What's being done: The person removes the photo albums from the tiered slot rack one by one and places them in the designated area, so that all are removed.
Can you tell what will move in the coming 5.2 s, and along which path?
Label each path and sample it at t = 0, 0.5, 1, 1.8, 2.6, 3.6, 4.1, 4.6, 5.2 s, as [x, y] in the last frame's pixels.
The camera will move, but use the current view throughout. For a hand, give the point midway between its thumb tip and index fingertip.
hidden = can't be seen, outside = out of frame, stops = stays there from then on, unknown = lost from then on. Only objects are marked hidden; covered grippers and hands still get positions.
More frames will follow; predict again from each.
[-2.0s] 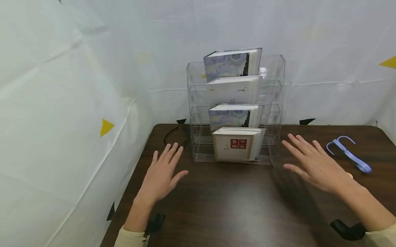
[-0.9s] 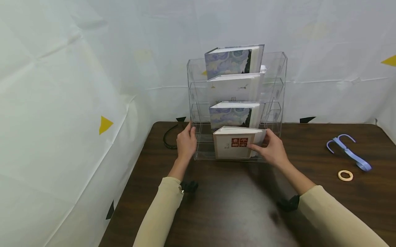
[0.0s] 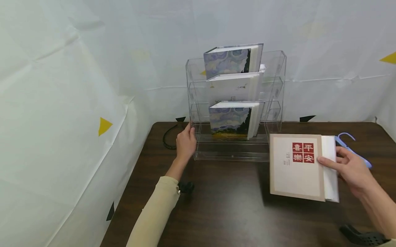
beige photo album with red characters: [303, 167] [311, 169] [306, 164] [313, 167] stops
landscape painting photo album: [235, 120] [235, 120] [235, 120] [235, 120] [234, 121] [286, 163] [325, 227] stops
right hand: [315, 154] [325, 157] [318, 153] [314, 128] [250, 117] [300, 153] [334, 214] [341, 219] [309, 170]

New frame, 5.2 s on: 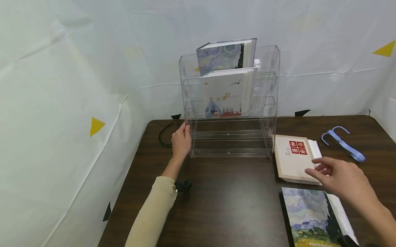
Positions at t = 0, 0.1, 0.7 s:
right hand: [305, 165] [291, 150] unknown

